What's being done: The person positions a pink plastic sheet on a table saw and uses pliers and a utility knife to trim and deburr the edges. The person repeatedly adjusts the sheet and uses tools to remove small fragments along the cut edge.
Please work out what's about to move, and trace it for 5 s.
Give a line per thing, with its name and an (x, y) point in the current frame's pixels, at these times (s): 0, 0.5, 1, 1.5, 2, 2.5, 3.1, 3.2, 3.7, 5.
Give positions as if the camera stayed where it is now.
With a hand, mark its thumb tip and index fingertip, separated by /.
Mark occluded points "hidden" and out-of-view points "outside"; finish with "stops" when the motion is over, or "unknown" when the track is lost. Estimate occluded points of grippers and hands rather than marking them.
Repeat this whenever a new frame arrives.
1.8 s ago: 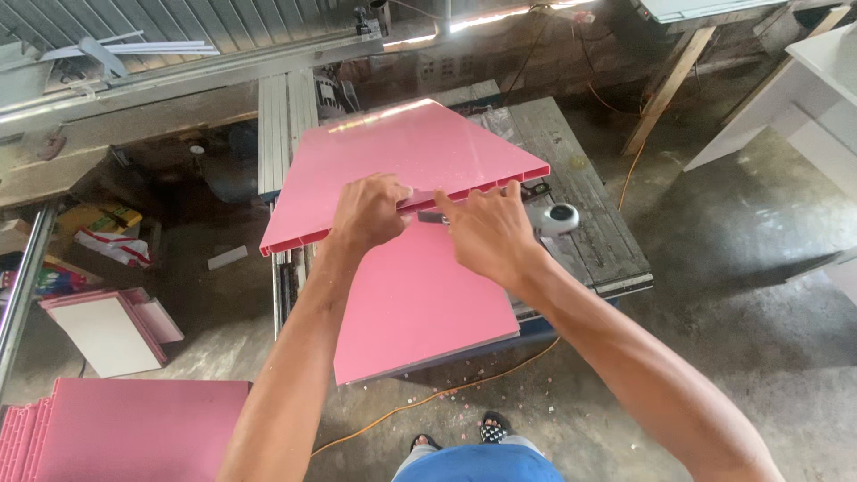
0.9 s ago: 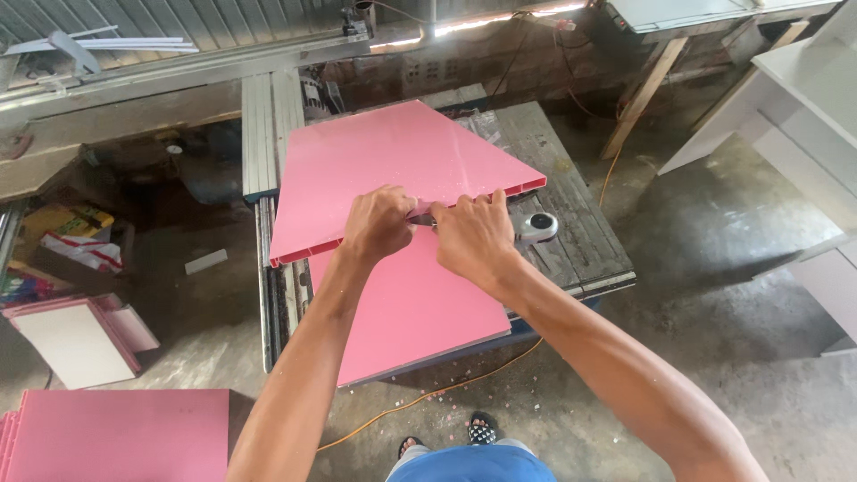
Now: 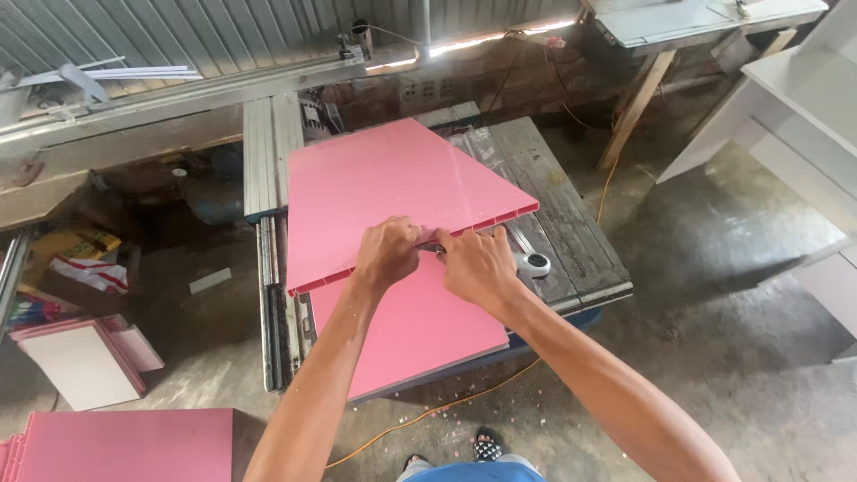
pink hollow plastic sheet: (395, 194) (393, 197) (381, 205) (384, 201) (395, 195) (401, 203) (391, 209) (388, 209) (376, 206) (388, 191)
white-handled utility knife: (503, 260) (507, 263) (530, 354) (505, 297) (501, 290) (501, 290) hidden hidden hidden hidden
dark brown flat bar tool: hidden hidden (517, 287) (515, 284) (513, 282) (534, 291) (485, 267) (484, 269) (460, 294) (445, 304)
left hand: (416, 249)/(415, 251) (412, 255)/(410, 257) (392, 282)/(393, 276) (397, 291)/(402, 280) (405, 279)/(412, 264) (419, 280)/(425, 272) (404, 296)/(406, 296) (387, 265)/(412, 269) (397, 256)/(404, 264) (402, 242)/(411, 263)
right hand: (452, 263)/(442, 242) (453, 266)/(442, 244) (503, 312)/(505, 303) (479, 274)/(486, 273) (511, 288)/(526, 269) (537, 271)/(535, 268) (477, 251)/(479, 240) (476, 249)/(476, 241) (453, 304)/(454, 279) (498, 287)/(508, 278)

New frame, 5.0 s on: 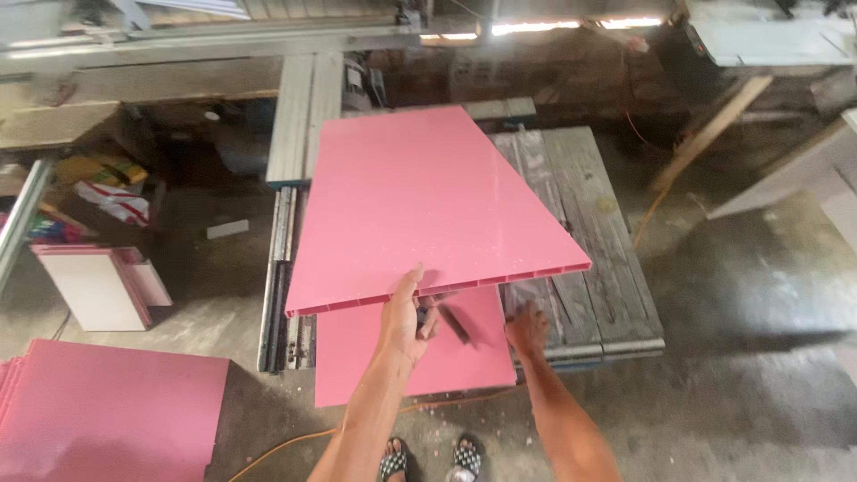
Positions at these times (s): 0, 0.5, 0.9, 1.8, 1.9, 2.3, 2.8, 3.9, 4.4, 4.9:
pink hollow plastic sheet: (415, 204) (415, 202) (406, 214) (393, 225) (393, 227) stops
white-handled utility knife: hidden (552, 335) (504, 364) (495, 373) (496, 384) (498, 371) (496, 366) (493, 366) (494, 369) (487, 362)
left hand: (419, 265)/(425, 289) (425, 261)/(435, 282) (430, 280)/(438, 302) (430, 292)/(437, 309) (428, 292)/(435, 310) (429, 293)/(433, 311) (428, 295)/(432, 323) stops
right hand: (513, 311)/(526, 303) (548, 332)/(548, 336) (497, 365)/(496, 353) (443, 352)/(456, 303) (443, 359)/(452, 307) (450, 347)/(464, 302) (451, 341)/(465, 301) stops

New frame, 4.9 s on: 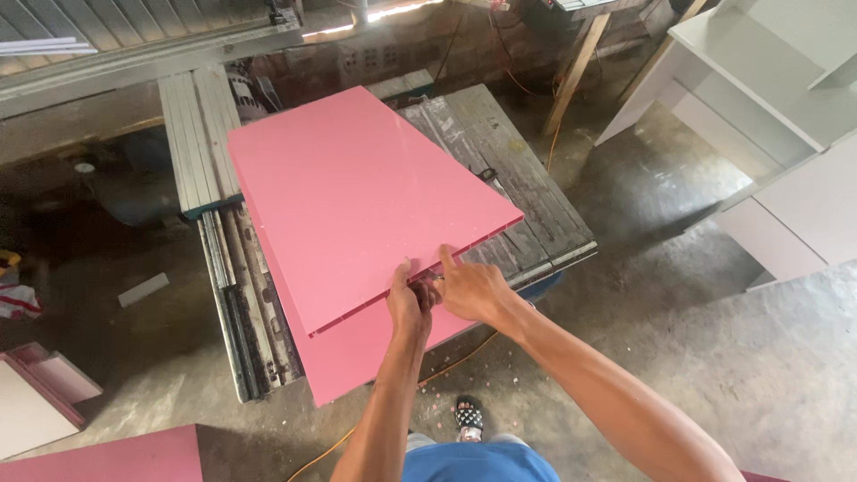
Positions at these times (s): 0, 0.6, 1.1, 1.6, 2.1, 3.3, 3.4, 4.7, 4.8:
pink hollow plastic sheet: (355, 201) (354, 198) (344, 191) (335, 187) (335, 190) (323, 198) (322, 198) (328, 198) (332, 200)
white-handled utility knife: (474, 291) (461, 271) (443, 257) (435, 261) (436, 265) (428, 292) (428, 294) (423, 278) (424, 279)
left hand: (406, 260)/(416, 278) (391, 247)/(397, 264) (382, 238)/(390, 252) (379, 236)/(387, 253) (378, 242)/(389, 261) (378, 263)/(386, 280) (377, 263)/(384, 281) (361, 264)/(367, 275) (362, 267)/(368, 276)
right hand: (438, 283)/(442, 250) (429, 268)/(433, 245) (416, 258)/(424, 237) (409, 268)/(419, 247) (407, 268)/(419, 249) (398, 288)/(403, 256) (394, 289)/(400, 255) (391, 286)/(391, 260) (393, 286)/(394, 263)

